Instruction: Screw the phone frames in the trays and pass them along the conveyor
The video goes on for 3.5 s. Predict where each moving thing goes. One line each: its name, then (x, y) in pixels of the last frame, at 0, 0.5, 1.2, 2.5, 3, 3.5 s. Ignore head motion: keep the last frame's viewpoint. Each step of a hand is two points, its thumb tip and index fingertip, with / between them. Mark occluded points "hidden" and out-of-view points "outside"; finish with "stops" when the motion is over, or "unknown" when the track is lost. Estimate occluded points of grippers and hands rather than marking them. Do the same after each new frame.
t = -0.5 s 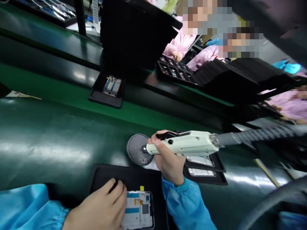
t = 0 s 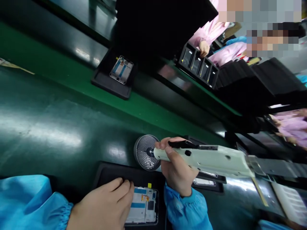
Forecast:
white electric screwdriver: (204, 159) outside outside outside hidden hidden
silver phone frame with blue strips: (134, 204) (134, 204) (134, 204) (134, 204) outside outside
left hand: (132, 223)/(132, 195) (130, 224)/(134, 190) (131, 224)/(135, 192) (134, 224)/(134, 190) outside outside
right hand: (167, 145)/(171, 141) (198, 202)/(207, 192) (172, 205)/(178, 194) (175, 199)/(181, 191) unknown

